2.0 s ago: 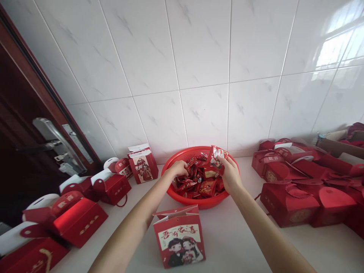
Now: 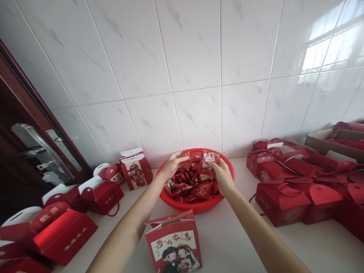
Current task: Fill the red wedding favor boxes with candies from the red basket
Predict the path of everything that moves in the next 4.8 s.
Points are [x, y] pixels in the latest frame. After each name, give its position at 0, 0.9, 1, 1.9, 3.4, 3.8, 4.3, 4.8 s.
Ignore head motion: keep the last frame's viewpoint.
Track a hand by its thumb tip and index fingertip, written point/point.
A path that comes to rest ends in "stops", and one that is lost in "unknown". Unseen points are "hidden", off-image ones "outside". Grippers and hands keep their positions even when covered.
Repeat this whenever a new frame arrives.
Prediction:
left hand: [189, 158]/[189, 156] [185, 162]/[182, 166] [183, 162]/[181, 165] [185, 181]/[190, 168] [188, 161]/[195, 154] [192, 161]/[193, 151] [198, 165]/[196, 163] [200, 168]/[199, 167]

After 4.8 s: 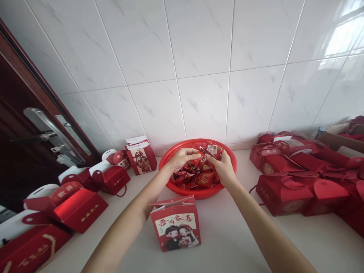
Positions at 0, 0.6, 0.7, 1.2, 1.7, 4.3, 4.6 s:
left hand: [203, 158]/[201, 157] [204, 158]/[203, 151] [205, 158]/[204, 152] [187, 160]/[188, 161] [182, 173]/[189, 169] [188, 170]/[186, 168] unknown

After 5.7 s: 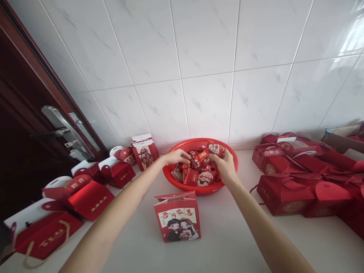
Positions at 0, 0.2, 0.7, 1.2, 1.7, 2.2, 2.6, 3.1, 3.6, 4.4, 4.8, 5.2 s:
red favor box with bride and groom picture: [178, 218] [178, 218] [178, 218] [178, 218] [178, 218] [178, 218] [178, 218] [182, 219] [192, 222] [195, 223] [199, 223] [201, 221]
bunch of red and white candy packets: [212, 152] [211, 152] [211, 152] [212, 150] [213, 150] [208, 153] [202, 159] [201, 169] [189, 187] [194, 185] [196, 180] [202, 175]
left hand: [191, 166]/[191, 164] [190, 153]/[190, 152] [186, 159]/[189, 157] [183, 182]/[191, 176] [188, 160]/[191, 158] [186, 153]/[186, 148] [183, 162]/[184, 157] [170, 197]/[175, 199] [184, 220]/[190, 188] [187, 221]/[195, 187] [191, 221]/[199, 187] [193, 219]/[202, 186]
right hand: [209, 153]/[213, 150] [209, 153]/[213, 150] [207, 154]/[211, 150] [208, 152]/[212, 148] [208, 152]/[212, 148] [205, 156]/[205, 153] [198, 162]/[199, 158] [198, 170]/[197, 165] [188, 191]/[180, 183] [191, 199]/[190, 187] [190, 194]/[190, 182] [189, 180]/[198, 174]

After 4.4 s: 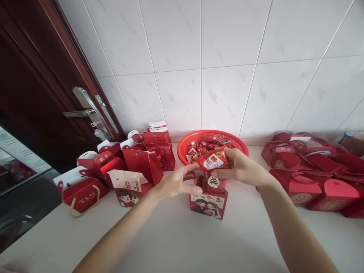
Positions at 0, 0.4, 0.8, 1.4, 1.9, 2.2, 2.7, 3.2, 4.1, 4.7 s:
red favor box with bride and groom picture: [208, 199] [210, 199] [213, 198] [206, 193] [197, 191] [202, 198] [202, 200] [203, 202] [203, 199] [204, 197]
bunch of red and white candy packets: [213, 164] [214, 161] [221, 157] [236, 162] [222, 162] [203, 166] [199, 170] [201, 177] hidden hidden
left hand: [204, 193]/[210, 169] [207, 193]/[214, 170] [208, 192]/[216, 169] [210, 201]/[218, 180] [193, 171]/[194, 169] [203, 174]/[204, 176] [196, 194]/[206, 173] [197, 196]/[207, 172] [198, 191]/[205, 168] [197, 184]/[201, 162]
right hand: [211, 174]/[208, 166] [209, 172]/[209, 162] [211, 158]/[217, 156] [238, 166]/[230, 155] [223, 167]/[213, 153] [209, 170]/[203, 161] [207, 171]/[203, 167] [212, 171]/[207, 177] [210, 173]/[209, 179] [215, 184]/[211, 170]

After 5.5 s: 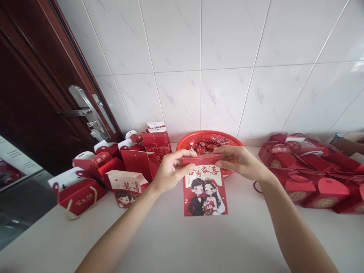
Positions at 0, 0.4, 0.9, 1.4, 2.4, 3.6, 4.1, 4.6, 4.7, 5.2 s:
left hand: [197, 165]/[197, 157] [197, 168]/[199, 164] [197, 162]/[197, 161] [196, 161]/[195, 167] outside outside outside outside/[228, 270] [202, 233]/[207, 228] [120, 179]/[122, 174]
right hand: [215, 162]/[210, 157] [214, 157]/[215, 166] [214, 157]/[215, 163] [214, 161]/[212, 165] [213, 163]/[222, 170] unknown

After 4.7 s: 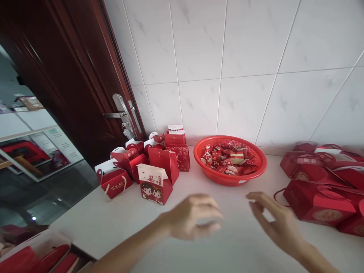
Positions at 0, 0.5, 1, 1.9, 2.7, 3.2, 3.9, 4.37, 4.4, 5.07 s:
red favor box with cream top and cartoon couple: [155, 185] [155, 185] [206, 193] [209, 191] stops
small pink wrapped candy: hidden hidden hidden hidden [224, 149] [233, 146] hidden hidden hidden hidden
red candy packet with round cartoon face: [231, 170] [231, 170] [231, 170] [231, 170] [231, 170] [231, 170] [231, 170] [231, 169] [231, 169] [229, 144]
left hand: [219, 229]/[223, 227] [148, 171]/[149, 168] [202, 174]/[203, 181] [220, 160]/[217, 167] [224, 151]/[224, 151] [231, 149]/[231, 147] [227, 153]/[225, 151] [230, 172]/[227, 169] [230, 174]/[226, 170] [231, 146]/[228, 143]
right hand: [254, 203]/[249, 200] [229, 213]/[222, 214] [219, 220]/[223, 219] [221, 212]/[228, 219] [224, 211]/[228, 219] [230, 144]/[236, 146] [242, 144]/[245, 147] stops

